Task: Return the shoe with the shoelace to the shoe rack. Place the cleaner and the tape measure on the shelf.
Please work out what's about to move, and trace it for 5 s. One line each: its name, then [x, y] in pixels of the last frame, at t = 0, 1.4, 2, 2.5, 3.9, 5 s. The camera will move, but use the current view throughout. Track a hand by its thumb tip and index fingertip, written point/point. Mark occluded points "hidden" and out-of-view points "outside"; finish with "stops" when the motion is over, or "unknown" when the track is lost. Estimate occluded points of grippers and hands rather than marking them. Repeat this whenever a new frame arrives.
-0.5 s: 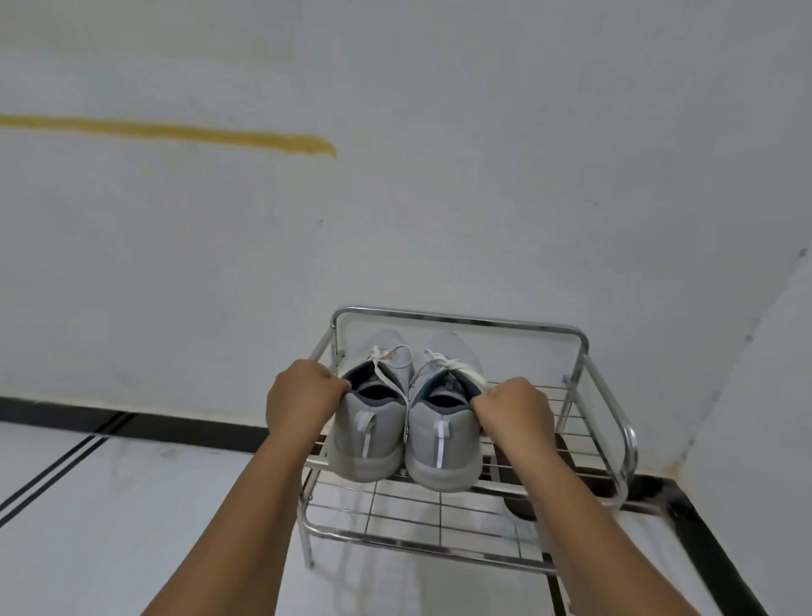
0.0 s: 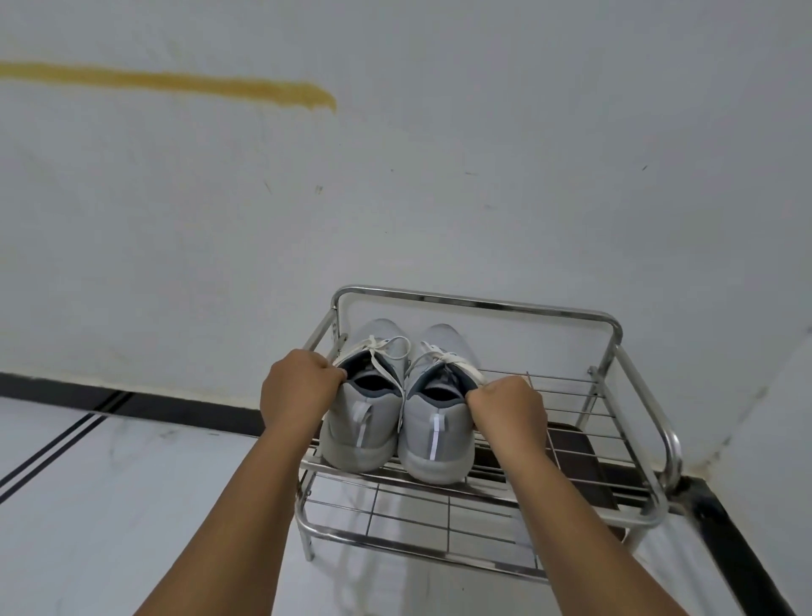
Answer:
gray sneaker with white laces: [365, 399] [370, 380] [380, 383] stops
gray sneaker with white laces: [439, 406] [439, 390] [449, 378] stops
gray and black oval tape measure with red marking: hidden hidden outside outside [344, 253] outside
dark blue cleaner spray bottle with white cap: hidden outside outside outside [420, 258] outside
left hand: [336, 370]/[335, 383] [355, 423]/[313, 398] outside outside [359, 272]/[325, 242] outside
right hand: [486, 401]/[484, 410] [418, 448]/[471, 464] outside outside [405, 263]/[416, 248] outside

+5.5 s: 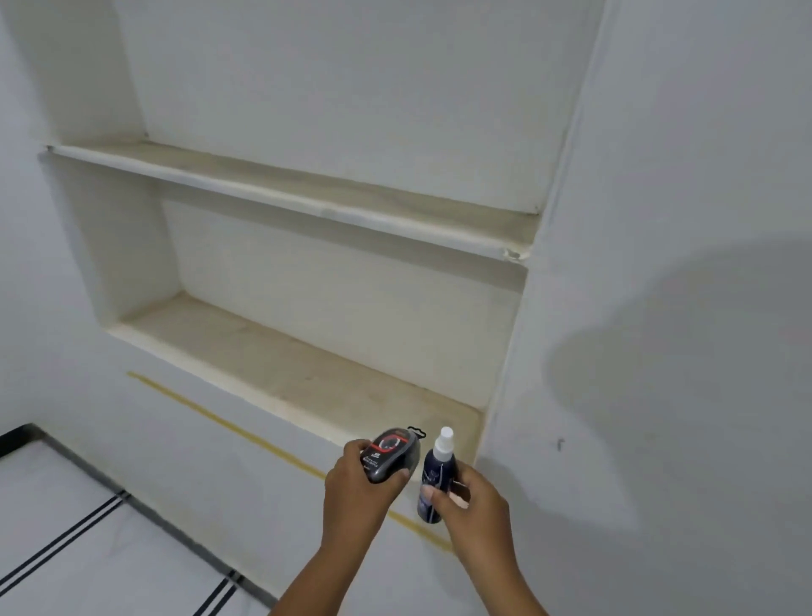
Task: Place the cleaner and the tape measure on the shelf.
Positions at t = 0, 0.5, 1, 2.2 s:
gray and black oval tape measure with red marking: [391, 453] [406, 406] [404, 404] [412, 407]
dark blue cleaner spray bottle with white cap: [436, 479] [446, 421] stops
left hand: [409, 471]/[376, 445] [416, 420]/[391, 401] [403, 408]/[399, 390] [392, 431]/[400, 389]
right hand: [427, 492]/[435, 465] [436, 425]/[445, 410] [435, 434]/[455, 411] [435, 443]/[463, 423]

